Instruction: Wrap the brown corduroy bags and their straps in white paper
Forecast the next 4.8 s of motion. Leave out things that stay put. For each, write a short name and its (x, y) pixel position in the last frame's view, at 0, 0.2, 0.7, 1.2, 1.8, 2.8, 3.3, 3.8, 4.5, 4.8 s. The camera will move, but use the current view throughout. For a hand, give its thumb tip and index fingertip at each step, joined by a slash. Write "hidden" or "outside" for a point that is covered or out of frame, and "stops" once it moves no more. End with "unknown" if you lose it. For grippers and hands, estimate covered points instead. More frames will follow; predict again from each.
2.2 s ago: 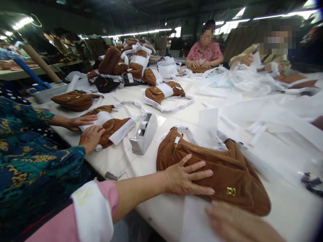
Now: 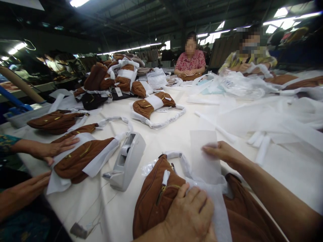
brown corduroy bag: (194, 208) (194, 210) (196, 214) (189, 205) (194, 211) (192, 216) (186, 206) (191, 211) (197, 211) (199, 213)
white paper sheet: (209, 182) (208, 183) (213, 185) (207, 173) (210, 186) (219, 212) (213, 192) (214, 211) (213, 200) (215, 198)
left hand: (212, 225)/(211, 205) (216, 228)/(217, 203) (218, 236)/(214, 209) (219, 228)/(217, 205) (216, 229)/(213, 209) (218, 229)/(215, 211) (220, 233)/(212, 211) (216, 225)/(211, 205) stops
right hand: (202, 149)/(205, 154) (197, 146)/(200, 152) (218, 143)/(221, 146) (176, 166)/(176, 167) (203, 140)/(203, 144) (219, 186)/(202, 175) (185, 175)/(191, 176) (179, 154)/(184, 153) (208, 166)/(215, 170) (219, 174)/(222, 178)

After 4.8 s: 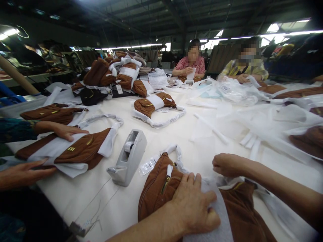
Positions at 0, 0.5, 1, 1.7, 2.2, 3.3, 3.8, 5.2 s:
brown corduroy bag: (199, 205) (198, 202) (200, 206) (210, 221) (205, 223) (213, 234) (213, 238) (208, 205)
white paper sheet: (215, 192) (210, 187) (209, 186) (219, 223) (210, 236) (209, 229) (216, 231) (214, 209)
left hand: (214, 215)/(212, 199) (214, 216)/(210, 200) (215, 216)/(212, 202) (217, 214)/(215, 203) (209, 204)/(209, 194) (191, 196)/(192, 188) outside/(226, 225) outside/(225, 213)
right hand: (218, 171)/(221, 174) (198, 154)/(198, 157) (205, 149)/(196, 151) (230, 182)/(216, 174) unknown

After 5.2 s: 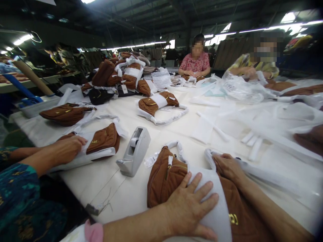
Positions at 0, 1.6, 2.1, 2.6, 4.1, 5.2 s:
brown corduroy bag: (204, 195) hidden hidden (197, 199) (203, 202) (205, 205)
white paper sheet: (209, 198) hidden hidden (202, 185) (209, 203) (207, 206)
piece of clear tape: hidden (123, 159) (112, 177) hidden outside hidden
right hand: (214, 162)/(212, 165) (126, 156)/(125, 157) (108, 179)/(115, 181) (152, 217)/(163, 228) outside outside/(217, 237)

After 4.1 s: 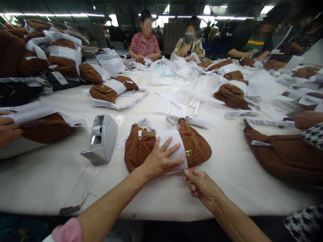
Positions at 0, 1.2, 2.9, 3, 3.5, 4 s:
brown corduroy bag: (168, 148) (169, 148) (168, 145) (168, 144) (169, 140) (169, 140)
piece of clear tape: hidden hidden (81, 193) (86, 194) (166, 160) (168, 161)
left hand: (178, 168)/(183, 161) (172, 174)/(170, 157) (163, 167)/(166, 165) (163, 167)/(167, 163) (161, 169)/(166, 164) (166, 167)/(167, 165)
right hand: (184, 170)/(187, 174) (183, 171)/(178, 161) (82, 185)/(85, 189) (93, 182)/(98, 187) (166, 159)/(170, 167) (166, 164)/(170, 164)

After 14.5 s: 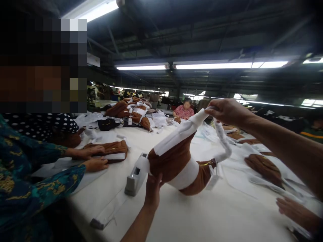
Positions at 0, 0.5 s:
brown corduroy bag with white paper band: (181, 168) (189, 209)
left hand: (161, 173)/(155, 165) (153, 199)/(156, 194)
right hand: (207, 111)/(209, 113) (201, 127)/(203, 129)

